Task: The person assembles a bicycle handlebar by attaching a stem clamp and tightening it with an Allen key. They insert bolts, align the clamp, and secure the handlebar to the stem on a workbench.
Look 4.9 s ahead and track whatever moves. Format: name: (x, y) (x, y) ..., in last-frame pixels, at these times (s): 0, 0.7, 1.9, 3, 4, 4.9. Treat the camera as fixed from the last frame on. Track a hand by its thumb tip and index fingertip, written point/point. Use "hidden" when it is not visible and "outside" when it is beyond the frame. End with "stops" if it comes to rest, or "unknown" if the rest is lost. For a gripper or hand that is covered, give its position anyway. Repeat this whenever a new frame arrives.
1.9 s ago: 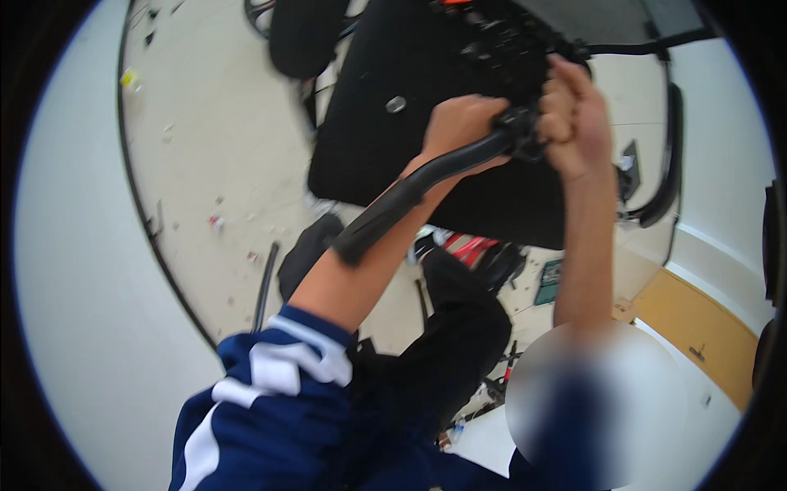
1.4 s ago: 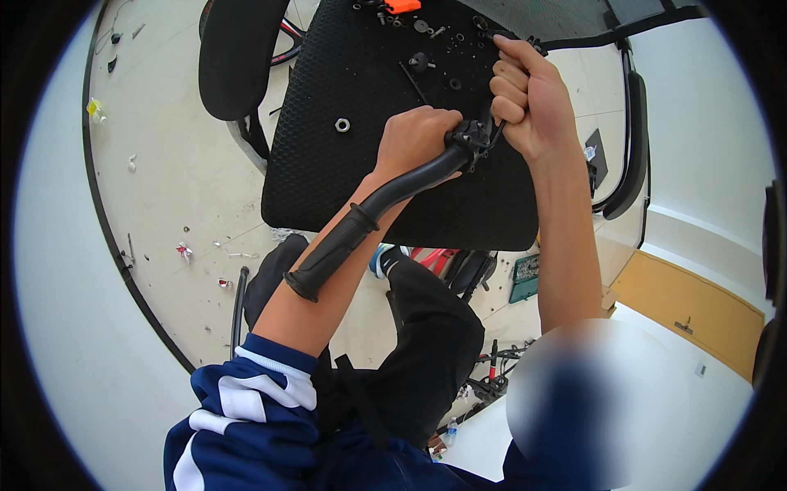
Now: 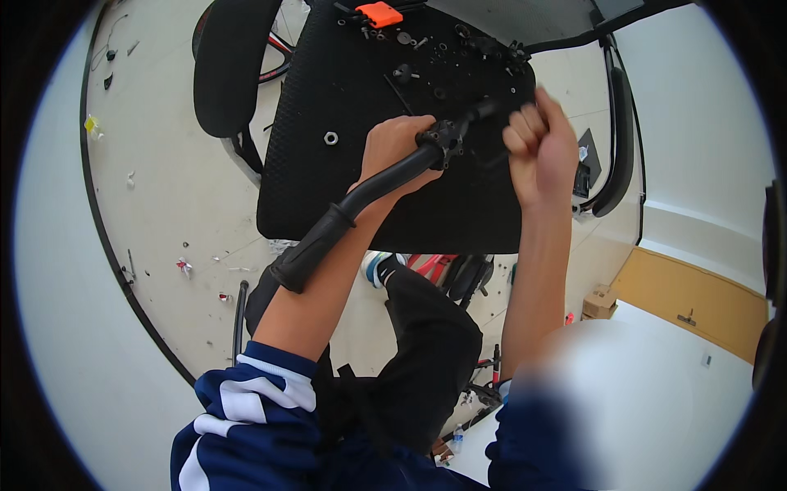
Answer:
black bicycle handlebar with stem clamp: (443, 141) (466, 153) (514, 207) (497, 183) (497, 177) (486, 168)
black L-shaped Allen key: (499, 158) (494, 144) hidden (531, 186) (521, 189) (513, 161)
left hand: (441, 153)/(431, 145) (451, 160)/(445, 148) (495, 192)/(493, 185) (476, 186)/(472, 182) (474, 180)/(470, 179) (463, 178)/(469, 159)
right hand: (536, 91)/(549, 129) (491, 48)/(516, 81) (498, 78)/(517, 122) (559, 99)/(565, 138) (525, 62)/(541, 126) (526, 103)/(523, 129)

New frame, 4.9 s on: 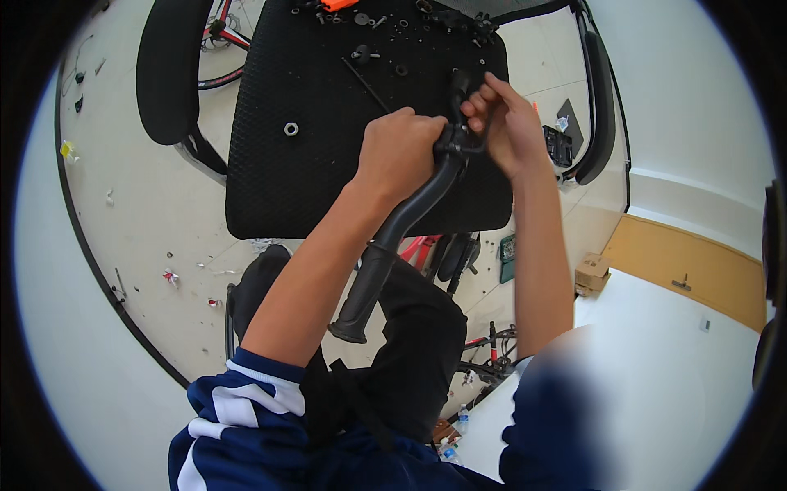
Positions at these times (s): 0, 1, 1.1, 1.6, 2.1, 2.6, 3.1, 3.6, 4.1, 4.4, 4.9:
black bicycle handlebar with stem clamp: (455, 142) (429, 114) (425, 109) (440, 126) (444, 140) (443, 161) (414, 149) (396, 139) (402, 141) (397, 135) (404, 120)
black L-shaped Allen key: (483, 133) (451, 159) (439, 152) (439, 206) (435, 210) (432, 215) (427, 221) (422, 157) (430, 151) (445, 152) (471, 154)
left hand: (432, 156)/(436, 135) (424, 128)/(421, 124) (423, 124)/(421, 119) (428, 142)/(423, 126) (435, 133)/(429, 132) (425, 157)/(425, 153) (409, 152)/(409, 136) (372, 137)/(387, 116) (384, 146)/(387, 124) (423, 145)/(408, 132) (399, 130)/(387, 110)
right hand: (492, 72)/(490, 99) (447, 206)/(445, 228) (422, 205)/(434, 224) (450, 188)/(444, 171) (414, 138)/(420, 127) (414, 217)/(447, 225) (450, 207)/(452, 191) (425, 157)/(419, 159) (441, 150)/(434, 154) (474, 128)/(476, 121) (405, 203)/(421, 195)

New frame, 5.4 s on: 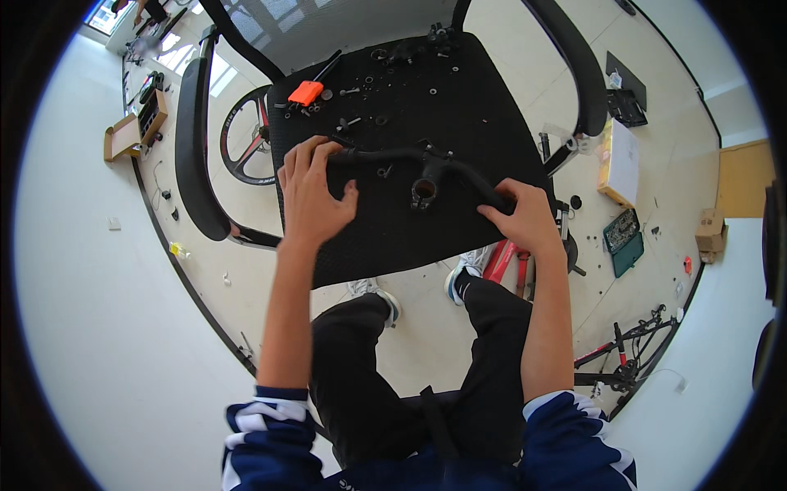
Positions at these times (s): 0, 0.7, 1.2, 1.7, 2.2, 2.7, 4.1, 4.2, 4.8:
black bicycle handlebar with stem clamp: (434, 162) (454, 317) (407, 468) outside outside (426, 483) hidden hidden (719, 399)
left hand: (347, 181)/(341, 150) (293, 314)/(301, 283) outside/(134, 445) outside outside (345, 473)/(332, 477) outside/(308, 462) (351, 489)/(312, 452) (332, 454)/(315, 430)
right hand: (483, 209)/(497, 201) (550, 327)/(567, 296) (455, 438)/(482, 414) outside/(466, 488) (509, 448)/(522, 437) (531, 470)/(544, 464) outside/(591, 489) (673, 479)/(654, 478) (667, 387)/(651, 390)

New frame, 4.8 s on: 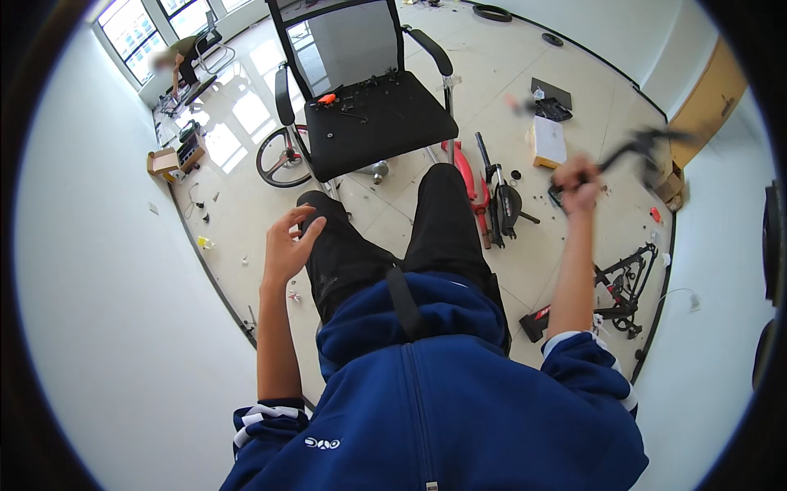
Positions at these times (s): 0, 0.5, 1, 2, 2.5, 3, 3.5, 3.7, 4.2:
black bicycle handlebar with stem clamp: (644, 142) (532, 218) (567, 228) (529, 248) (643, 69) (438, 194) (373, 159) (355, 153) (317, 153)
left hand: (317, 221)/(310, 212) (309, 226)/(305, 221) (297, 229)/(294, 224) (315, 235)/(313, 232) (314, 232)/(314, 229) (352, 231)/(331, 174) (387, 223)/(369, 246) (375, 214)/(360, 242) (332, 208)/(331, 221)
right hand: (583, 165)/(577, 180) (527, 243)/(530, 250) (583, 176)/(586, 178) (548, 189)/(550, 207) (703, 199)/(688, 198) (627, 151)/(607, 162) (428, 153)/(414, 138) (397, 159)/(386, 145) (315, 199)/(307, 196)

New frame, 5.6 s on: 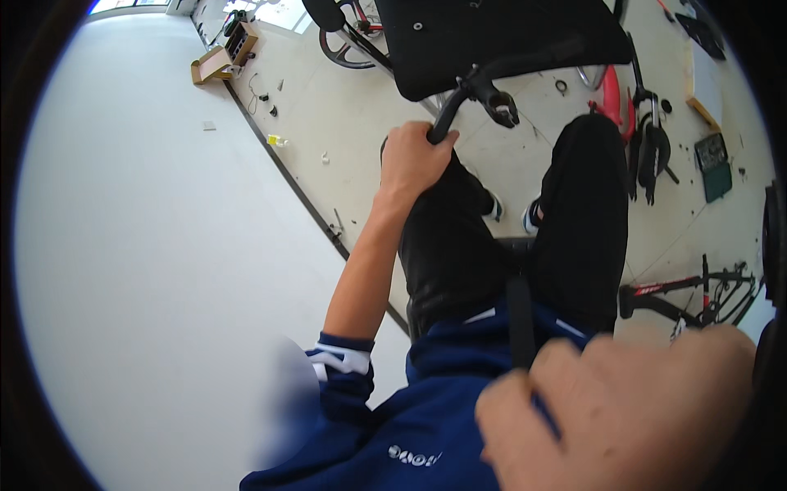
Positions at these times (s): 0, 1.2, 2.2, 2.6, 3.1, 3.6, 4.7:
black bicycle handlebar with stem clamp: (475, 83) (464, 78) (454, 6) (458, 11) (473, 11) (466, 8) (495, 9)
black L-shaped Allen key: hidden hidden outside outside (522, 4) outside outside
left hand: (451, 141)/(429, 155) (446, 133)/(422, 150) (483, 43)/(477, 71) (450, 6)/(442, 34) (493, 17)/(465, 16) (483, 11)/(454, 3) (505, 18)/(485, 5)
right hand: (506, 420)/(544, 372) (600, 384)/(666, 333) (524, 8)/(539, 5) (516, 14)/(526, 16) (526, 18)/(533, 13) outside/(507, 1) outside

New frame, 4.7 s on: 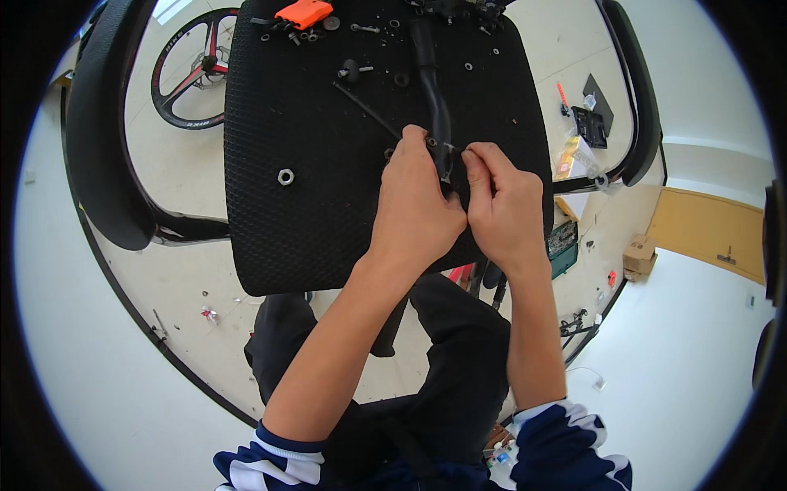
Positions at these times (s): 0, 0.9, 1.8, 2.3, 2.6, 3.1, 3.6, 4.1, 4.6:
black bicycle handlebar with stem clamp: (443, 162) (432, 177) (462, 120) (446, 164) (446, 167) (450, 166) (442, 146) (451, 161) (456, 165)
black L-shaped Allen key: (461, 151) (486, 165) (495, 170) (498, 173) (491, 169) (475, 160) (469, 166) (473, 176) hidden
left hand: (449, 183)/(433, 150) (425, 211)/(429, 170) (452, 202)/(456, 152) (465, 201)/(436, 153) (466, 205)/(443, 159) (469, 200)/(442, 156) (459, 155)/(442, 146) (456, 166)/(440, 150) (480, 155)/(435, 144)
right hand: (471, 157)/(471, 156) (486, 160)/(499, 136) (370, 190)/(389, 182) (520, 199)/(518, 186) (438, 100)/(419, 96) (483, 175)/(485, 164) (477, 169)/(472, 157) (482, 176)/(484, 173) (481, 189)/(483, 172)

